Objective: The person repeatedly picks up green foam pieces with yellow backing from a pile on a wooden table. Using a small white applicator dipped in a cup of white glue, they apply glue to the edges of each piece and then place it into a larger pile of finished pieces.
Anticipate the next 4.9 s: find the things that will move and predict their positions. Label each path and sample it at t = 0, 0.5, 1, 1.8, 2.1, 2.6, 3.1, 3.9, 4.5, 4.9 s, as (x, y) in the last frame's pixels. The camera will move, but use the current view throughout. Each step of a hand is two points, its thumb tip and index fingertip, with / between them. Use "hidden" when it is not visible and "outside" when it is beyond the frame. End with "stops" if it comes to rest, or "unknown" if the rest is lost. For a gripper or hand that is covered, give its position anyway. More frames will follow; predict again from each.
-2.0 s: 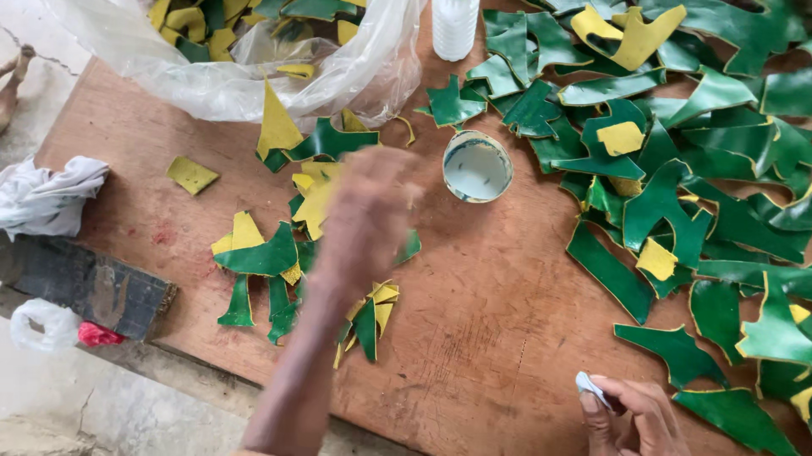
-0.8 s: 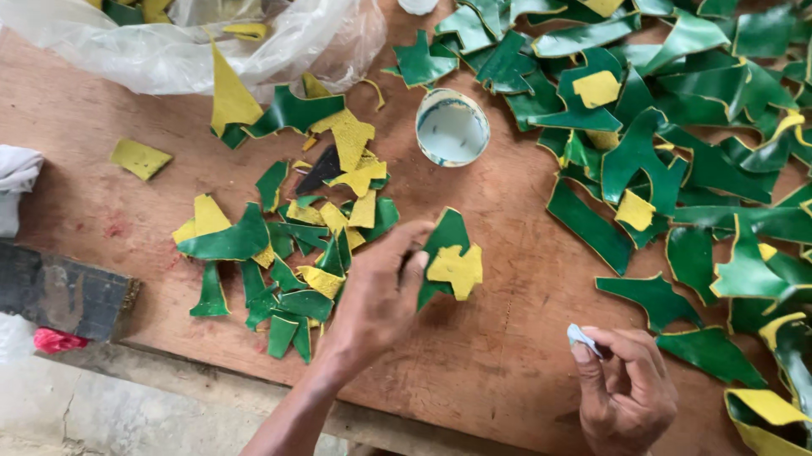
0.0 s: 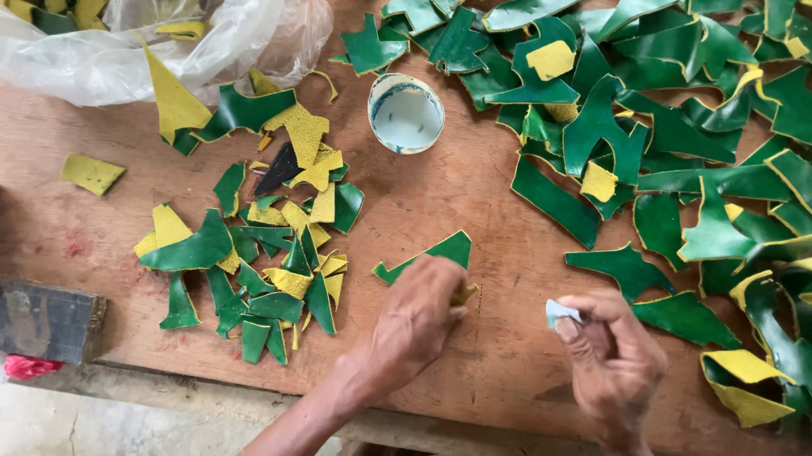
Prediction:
small white glue applicator: (560, 313) (511, 287) (579, 277) (603, 291) (559, 262) (558, 243) (414, 136) (405, 108) (388, 113) (446, 230)
wide triangular green foam piece with knob: (438, 255) (492, 296) (516, 284) (508, 282) (508, 282) (508, 282) (497, 272) (503, 255) (494, 233) (493, 233)
small jagged green foam piece with yellow back: (464, 293) (459, 306) (454, 319) (468, 323) (468, 323) (424, 286) stops
left hand: (457, 315)/(456, 291) (455, 391)/(472, 361) (510, 379)/(500, 307) (562, 405)/(580, 346) (509, 407)/(539, 366) (442, 316)/(443, 271) (407, 304)/(440, 274) (402, 286)/(422, 257) (391, 280)/(415, 243) (399, 284)/(411, 249)
right hand: (557, 314)/(564, 299) (516, 291)/(511, 274) (595, 283)/(577, 264) (622, 299)/(595, 277) (576, 267)/(560, 252) (573, 247)/(570, 226) (419, 142)/(408, 127) (404, 113)/(396, 104) (389, 114)/(385, 104) (456, 236)/(444, 221)

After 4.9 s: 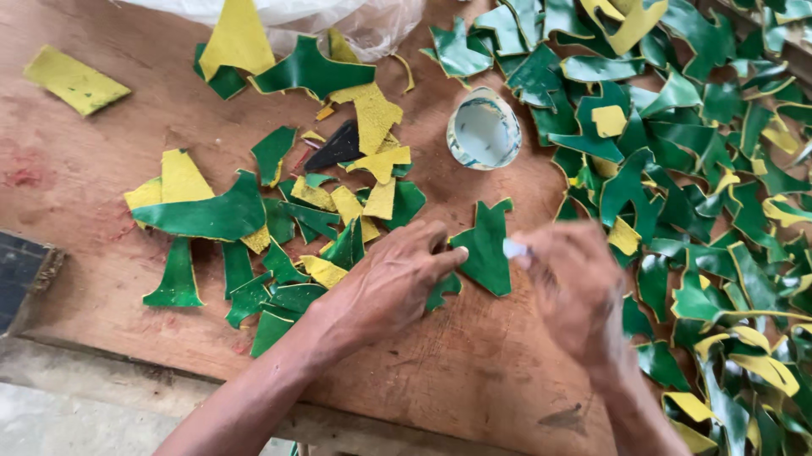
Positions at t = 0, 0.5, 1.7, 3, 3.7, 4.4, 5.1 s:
small white glue applicator: (515, 250) (508, 207) (484, 230) (473, 263) (509, 303) (497, 366) (505, 365)
wide triangular green foam piece with knob: (485, 248) (485, 253) (482, 253) (467, 219) (482, 339) (479, 334) (475, 334)
small jagged green foam piece with yellow back: (441, 290) (441, 290) (441, 290) (441, 290) (449, 316) (455, 345) (451, 382)
left hand: (438, 293)/(462, 259) (438, 280)/(456, 265) (426, 289)/(453, 265) (434, 282)/(436, 270) (452, 357)/(475, 323) (461, 371)/(488, 308) (477, 348)/(477, 329)
right hand: (520, 257)/(520, 241) (508, 214)/(514, 201) (501, 244)/(489, 227) (504, 274)/(480, 256) (516, 321)/(517, 307) (513, 383)/(509, 365) (509, 370)/(511, 354)

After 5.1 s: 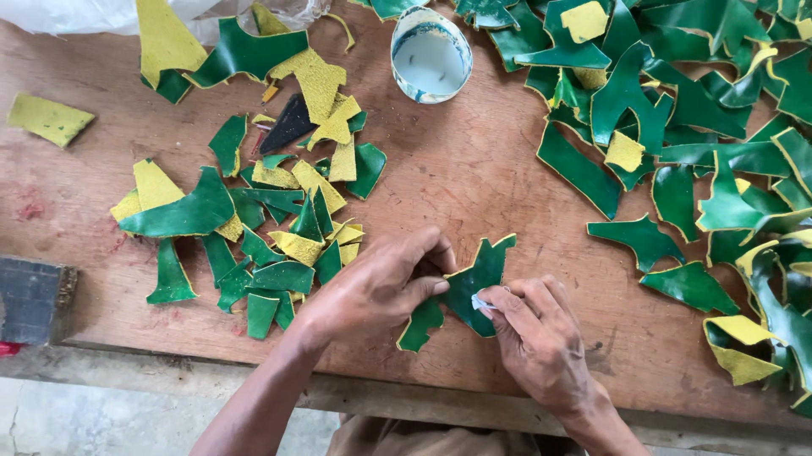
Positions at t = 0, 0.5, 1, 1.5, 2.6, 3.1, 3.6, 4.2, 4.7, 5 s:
small white glue applicator: (482, 303) (482, 300) (481, 294) (480, 298) (438, 255) (468, 259) (507, 208) (479, 326) (466, 300) (444, 250)
wide triangular green foam piece with knob: (477, 282) (481, 273) (490, 264) (474, 277) (440, 280) (454, 279) (466, 272) (466, 262) (466, 259) (464, 279)
small jagged green foam piece with yellow back: (421, 324) (473, 315) (467, 305) (427, 313) (416, 301) (418, 304) (418, 305) (423, 298) stops
small yellow foam strip: hidden hidden (434, 266) (436, 271) (410, 258) (409, 253) (411, 254) (410, 247) (414, 250) (415, 252)
left hand: (443, 288)/(442, 270) (449, 302)/(450, 282) (474, 271)/(448, 264) (426, 304)/(429, 269) (413, 317)/(412, 266) (402, 325)/(415, 269) (404, 334)/(417, 269) (410, 327)/(418, 261) stops
right hand: (489, 307)/(485, 290) (508, 315)/(487, 291) (497, 310)/(488, 288) (486, 306)/(483, 290) (444, 270)/(442, 255) (469, 267)/(467, 253) (503, 221)/(507, 209) (508, 328)/(483, 317) (493, 305)/(465, 291) (470, 259)/(450, 247)

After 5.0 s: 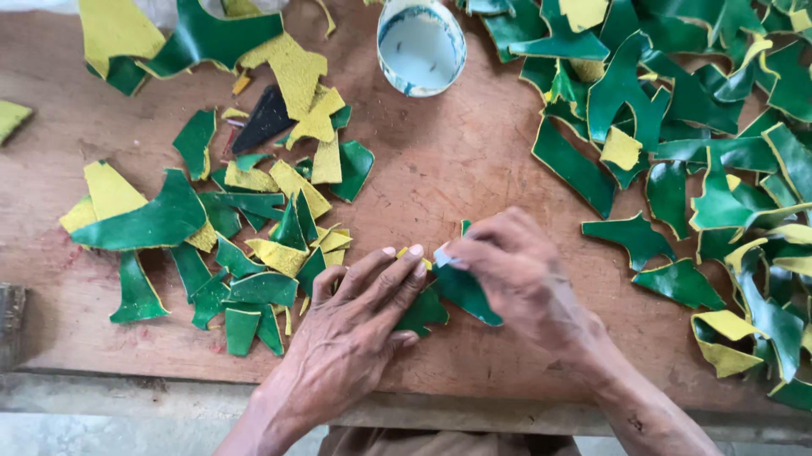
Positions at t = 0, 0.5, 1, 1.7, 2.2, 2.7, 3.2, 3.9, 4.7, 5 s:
small white glue applicator: (445, 256) (484, 322) (553, 280) (591, 264) (476, 282) (468, 286) (468, 280) (491, 292) (491, 288) (501, 247)
wide triangular green foam piece with knob: (467, 286) (476, 268) (502, 221) (504, 212) (503, 213) (497, 207) (491, 199) (491, 199) (482, 189) (484, 191)
small jagged green foam piece with yellow back: (425, 312) (429, 311) (472, 279) (475, 273) (476, 268) (471, 262) (487, 240) (483, 261) (486, 254) (481, 263)
small yellow foam strip: (414, 257) (418, 258) (441, 234) (446, 229) (455, 234) (451, 229) (451, 224) (453, 232) stops
left hand: (414, 339)/(423, 268) (416, 341)/(425, 269) (475, 309)/(452, 238) (479, 309)/(448, 237) (463, 314)/(448, 234) (457, 310)/(442, 231) (462, 325)/(444, 232) (444, 285)/(446, 235) (434, 296)/(447, 239) (440, 291)/(443, 238)
right hand: (473, 264)/(453, 254) (528, 327)/(490, 320) (559, 288)/(562, 270) (589, 276)/(595, 262) (480, 268)/(473, 253) (482, 271)/(464, 256) (486, 281)/(476, 263) (495, 278)/(487, 261) (498, 302)/(495, 287) (497, 262)/(506, 249)

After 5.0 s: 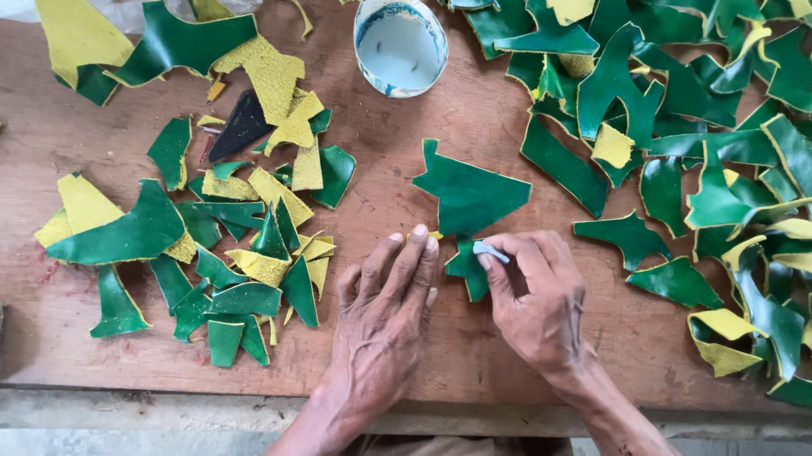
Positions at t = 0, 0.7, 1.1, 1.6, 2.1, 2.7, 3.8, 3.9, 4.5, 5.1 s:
small white glue applicator: (488, 250) (457, 236) (462, 279) (466, 236) (473, 283) (469, 227) (553, 279) (556, 278) (566, 275) (572, 271)
wide triangular green foam piece with knob: (468, 193) (457, 188) (468, 193) (450, 180) (446, 182) (439, 182) (495, 168) (505, 158) (512, 159) (515, 155)
small jagged green foam piece with yellow back: (468, 267) (456, 266) (467, 252) (460, 252) (470, 242) (464, 252) (483, 226) (471, 190) (463, 185) (439, 177)
small yellow foam strip: (434, 236) (428, 232) (433, 233) (431, 228) (423, 233) (413, 241) (434, 221) (437, 219) (436, 222) (399, 207)
left hand: (427, 298)/(428, 244) (430, 291)/(423, 240) (417, 296)/(427, 238) (428, 292)/(425, 237) (440, 278)/(422, 230) (441, 274)/(424, 229) (477, 266)/(459, 212) (485, 261)/(463, 208) (481, 234)/(468, 210) (459, 211)/(448, 184)
right hand: (486, 266)/(494, 252) (471, 261)/(466, 249) (479, 258)/(461, 246) (476, 249)/(470, 234) (492, 286)/(476, 271) (468, 241)/(469, 229) (549, 283)/(567, 273) (549, 277)/(568, 265) (559, 275)/(579, 263) (566, 274)/(586, 259)

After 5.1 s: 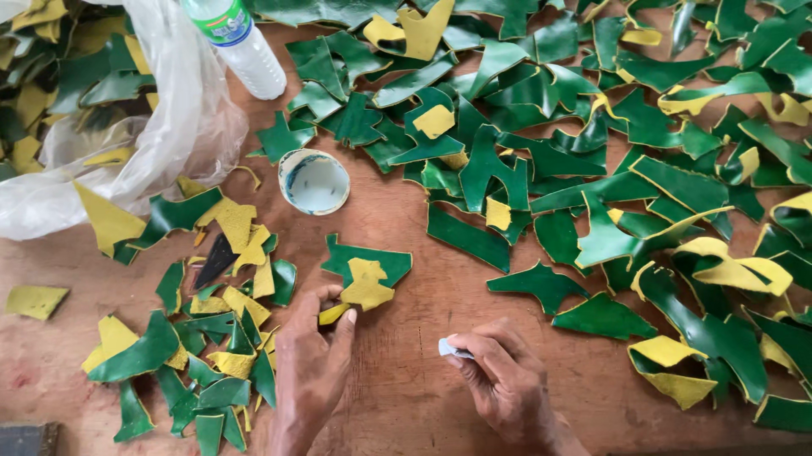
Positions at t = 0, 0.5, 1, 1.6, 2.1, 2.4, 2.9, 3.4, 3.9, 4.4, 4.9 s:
small white glue applicator: (450, 348) (451, 346) (452, 347) (470, 354) (474, 358) (475, 353) (468, 353) (425, 366) (375, 365) (360, 366) (384, 328)
wide triangular green foam piece with knob: (368, 263) (385, 268) (392, 270) (413, 278) (600, 175) (644, 156) (656, 155) hidden hidden hidden hidden
small jagged green foam piece with yellow back: (367, 284) (377, 291) (383, 295) (388, 304) (553, 187) (615, 180) (602, 196) stops
small yellow foam strip: (332, 314) (336, 313) (344, 319) (344, 322) (501, 189) (568, 177) (560, 195) stops
long boot-shaped green foam piece: (142, 353) (142, 353) (142, 353) (142, 353) (142, 353) (142, 353) (142, 353) (142, 353) (157, 338) (139, 358) (239, 344)
left hand: (349, 312)/(337, 293) (357, 313)/(350, 296) (363, 321)/(351, 277) (371, 325)/(369, 284) (534, 196)/(551, 159) (595, 184)/(611, 152) (537, 204)/(545, 173) (315, 328)/(305, 299) (108, 369)/(68, 324) (76, 395)/(46, 362) (341, 363)/(308, 292)
right hand: (452, 352)/(456, 336) (449, 352)/(455, 334) (451, 354)/(455, 336) (468, 359)/(475, 342) (474, 363)/(484, 350) (478, 357)/(485, 343) (470, 358)/(479, 344) (427, 369)/(429, 353) (376, 368)/(375, 354) (360, 367)/(360, 350) (382, 329)/(386, 311)

